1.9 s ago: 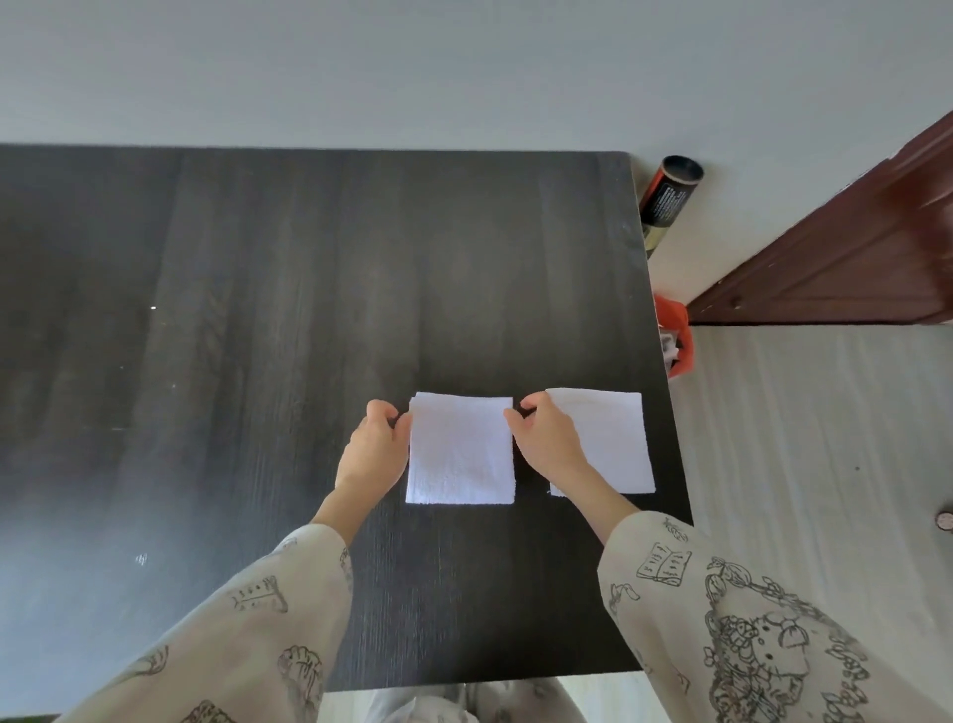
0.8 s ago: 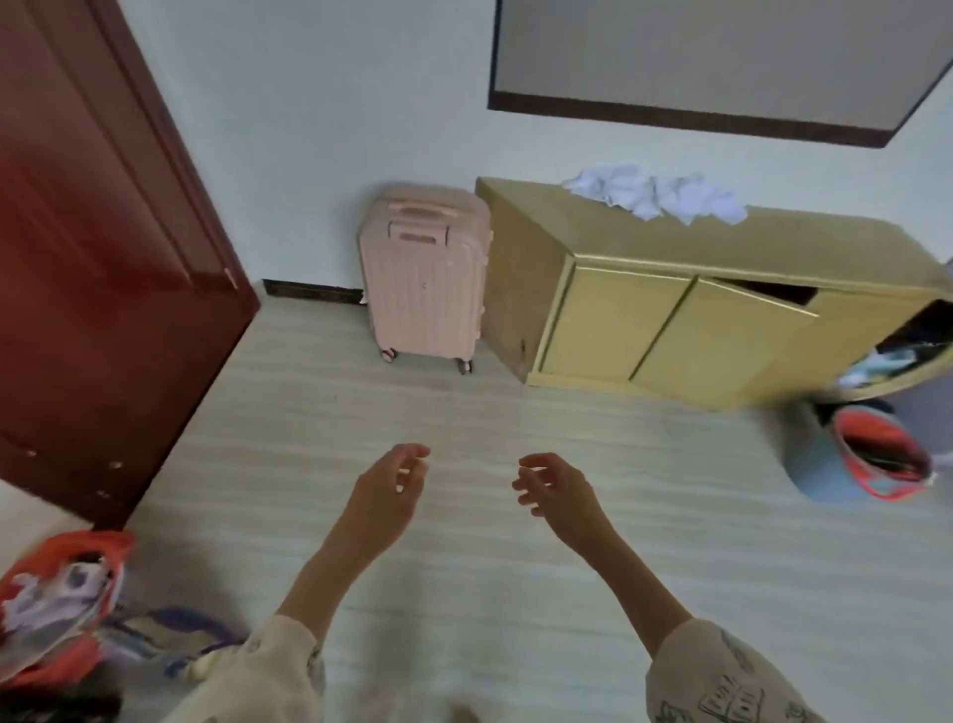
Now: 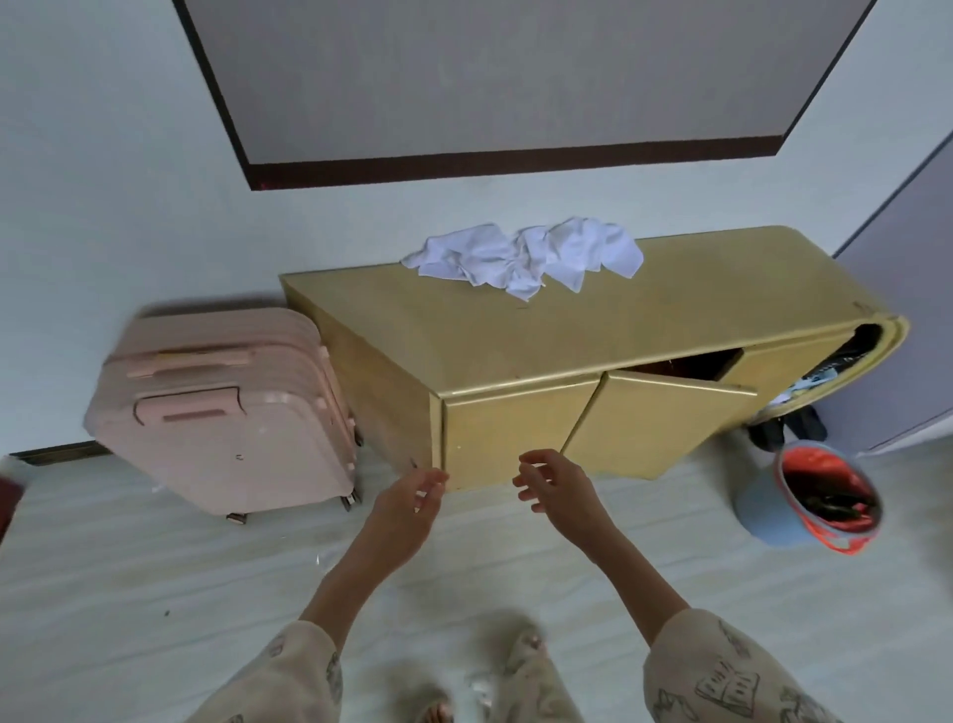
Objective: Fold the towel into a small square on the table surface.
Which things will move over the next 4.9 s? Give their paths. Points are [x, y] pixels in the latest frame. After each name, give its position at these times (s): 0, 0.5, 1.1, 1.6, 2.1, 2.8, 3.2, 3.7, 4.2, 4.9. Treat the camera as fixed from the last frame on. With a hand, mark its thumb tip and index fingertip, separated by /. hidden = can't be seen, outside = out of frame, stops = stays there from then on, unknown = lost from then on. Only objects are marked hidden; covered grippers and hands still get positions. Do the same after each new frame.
small white towel: [567, 250] [567, 250] [551, 252] [552, 214] [540, 239] [512, 294] [511, 331] [505, 341] stops
left hand: [441, 480]/[449, 473] [502, 319]/[501, 324] [495, 282]/[496, 286] [525, 189]/[528, 164] [514, 212]/[508, 213] [477, 306]/[477, 300] [465, 319]/[461, 324] [454, 316]/[448, 322] [450, 311]/[446, 320] [454, 308]/[449, 315]
right hand: [521, 465]/[515, 462] [557, 303]/[551, 307] [536, 255]/[537, 269] [556, 172]/[545, 178] [579, 180]/[574, 193] [572, 290]/[566, 297] [557, 310]/[564, 320] [550, 313]/[553, 323] [552, 310]/[557, 315] [549, 309]/[556, 314]

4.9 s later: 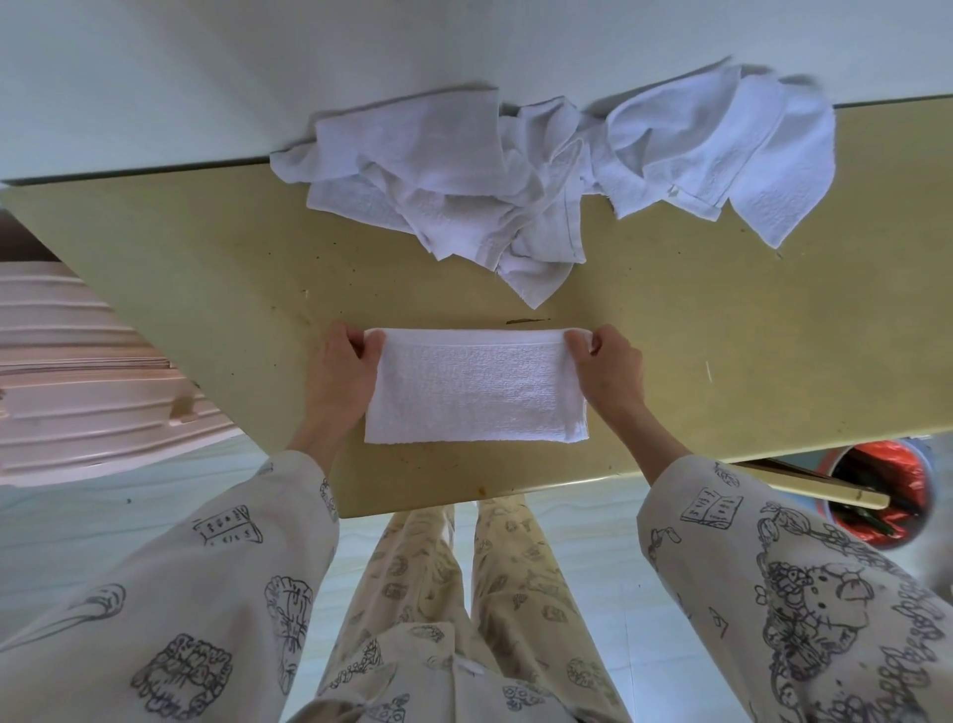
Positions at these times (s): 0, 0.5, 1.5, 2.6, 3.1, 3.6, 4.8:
small white towel: [476, 385] [477, 385] [477, 387] [481, 384] [536, 386] [537, 382] [545, 385]
left hand: [376, 328]/[367, 338] [443, 393]/[447, 367] [383, 392]/[358, 352] [361, 355]/[363, 354] [534, 349]/[530, 351] [580, 356]/[577, 357] [543, 412]/[546, 372]
right hand: [575, 330]/[587, 356] [518, 388]/[516, 358] [489, 393]/[502, 342] [460, 403]/[472, 352] [604, 390]/[588, 381] [596, 383]/[576, 390] [602, 373]/[600, 354]

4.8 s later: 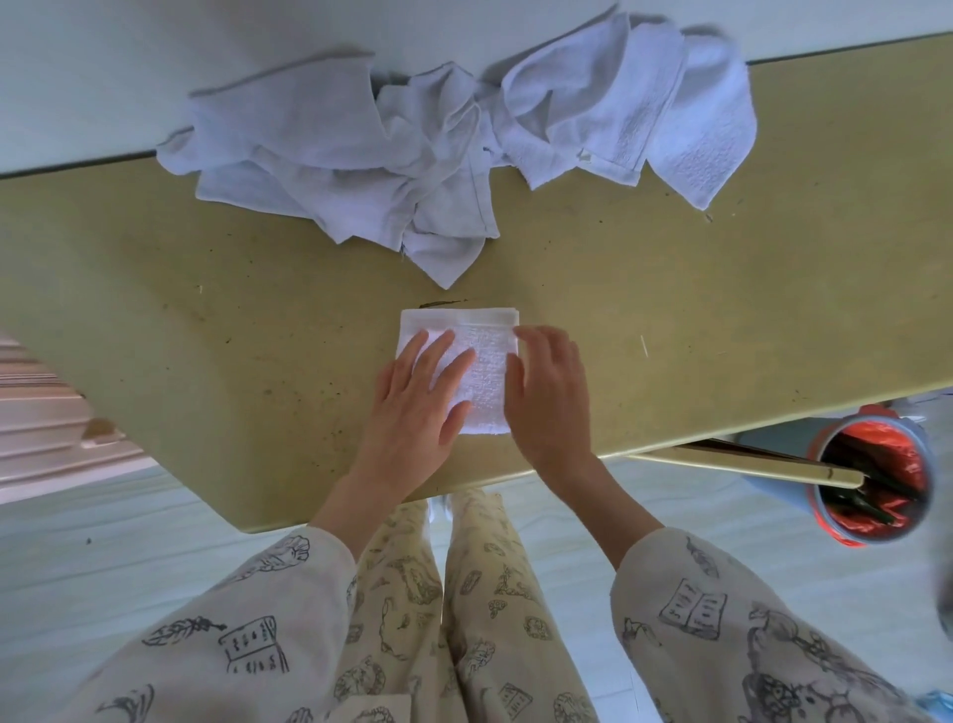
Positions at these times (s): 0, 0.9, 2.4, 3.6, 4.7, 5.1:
small white towel: [462, 370] [458, 368] [448, 384] [445, 383] [427, 399] [357, 406]
left hand: [462, 400]/[464, 356] [383, 409]/[400, 347] [421, 378]/[392, 389] [452, 424]/[408, 355] [260, 425]/[261, 386] [117, 497]/[129, 450]
right hand: [519, 351]/[519, 332] [467, 372]/[485, 323] [464, 378]/[463, 327] [464, 381]/[467, 325] [429, 342]/[460, 337] [325, 364]/[338, 358]

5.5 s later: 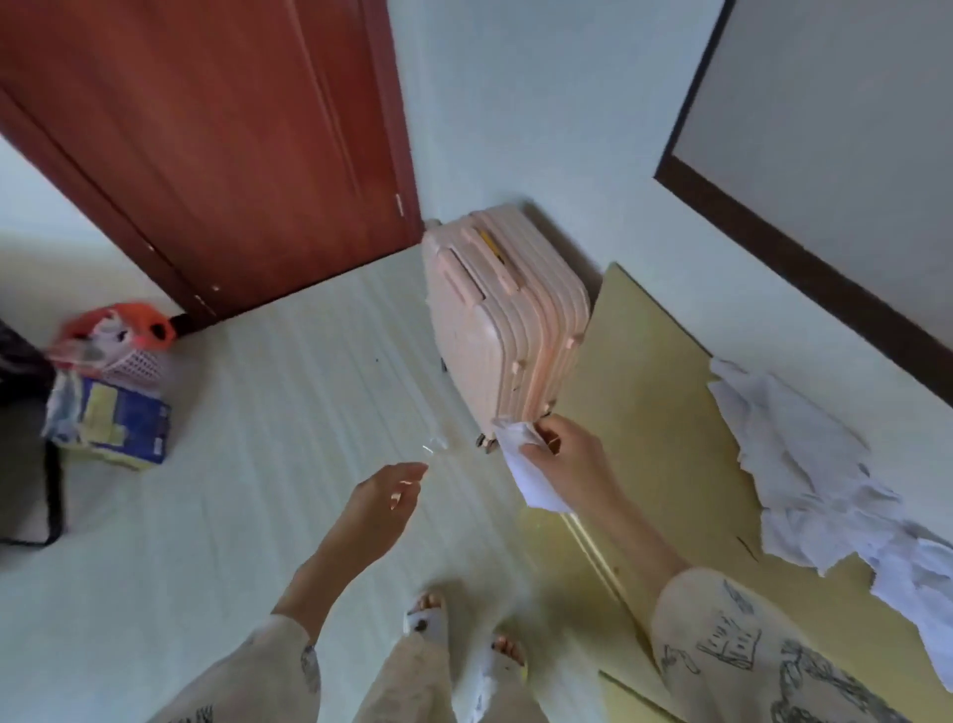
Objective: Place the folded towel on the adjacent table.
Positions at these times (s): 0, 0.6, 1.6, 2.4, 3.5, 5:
small white towel: [533, 465] outside outside outside outside outside
left hand: [414, 482]/[426, 466] outside outside outside outside outside
right hand: [524, 442]/[534, 447] outside outside outside outside outside

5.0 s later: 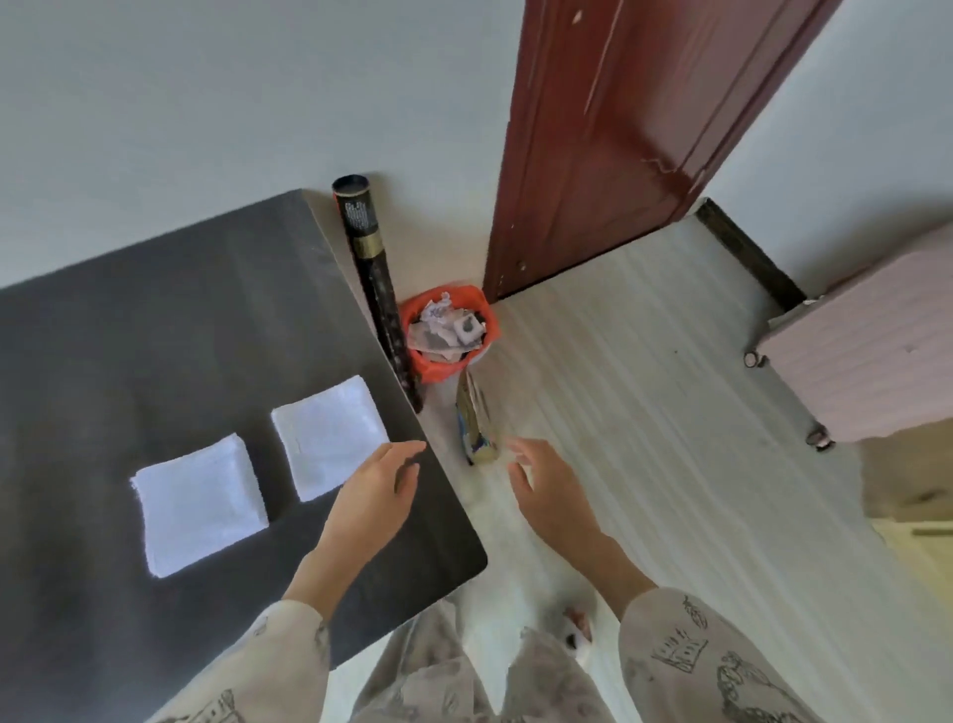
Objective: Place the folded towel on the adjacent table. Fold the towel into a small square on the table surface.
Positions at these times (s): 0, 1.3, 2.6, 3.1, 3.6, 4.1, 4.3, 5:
left hand: [416, 463]/[425, 440] outside outside outside outside outside outside outside
right hand: [513, 457]/[504, 436] outside outside outside outside outside outside outside

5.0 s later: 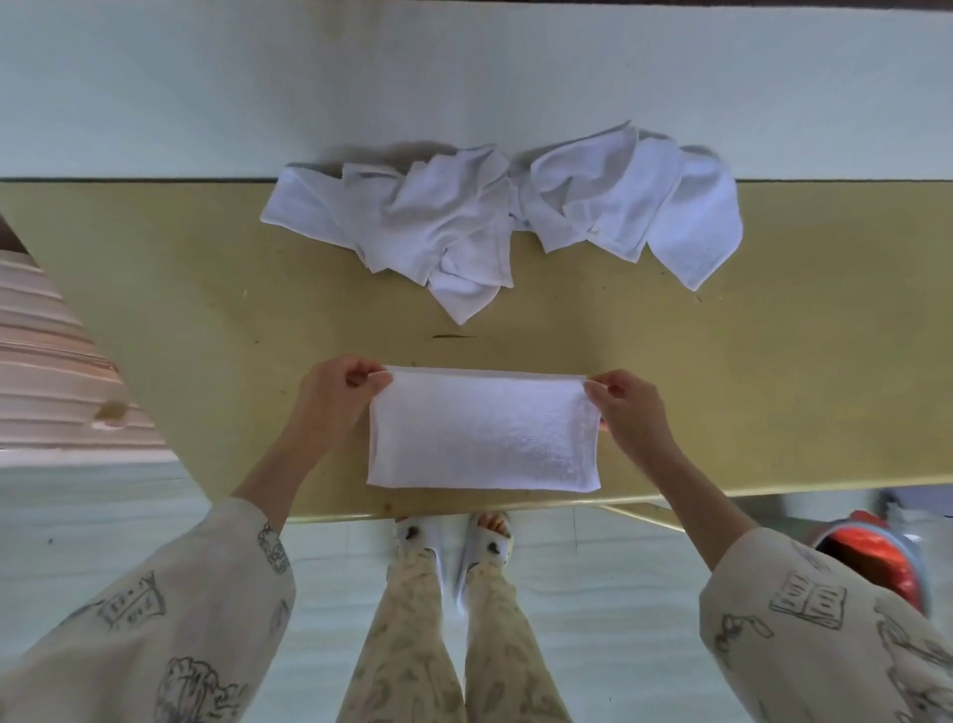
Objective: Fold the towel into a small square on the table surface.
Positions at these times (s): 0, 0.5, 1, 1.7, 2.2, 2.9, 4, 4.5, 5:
small white towel: [484, 429] [481, 424] [481, 423] [478, 421] [478, 421] [477, 423] [480, 422] [497, 416] [534, 420]
left hand: [386, 373]/[384, 371] [380, 364]/[379, 368] [383, 360]/[378, 365] [353, 361]/[343, 353] [456, 435]/[449, 385] [445, 439]/[437, 394] [385, 392]/[369, 397] [423, 355]/[417, 361] [570, 390]/[552, 387]
right hand: [589, 386]/[581, 390] [584, 377]/[585, 385] [583, 376]/[587, 387] [614, 376]/[608, 377] [501, 430]/[520, 381] [499, 433]/[512, 390] [449, 434]/[460, 386] [520, 408]/[518, 384] [590, 428]/[575, 428]

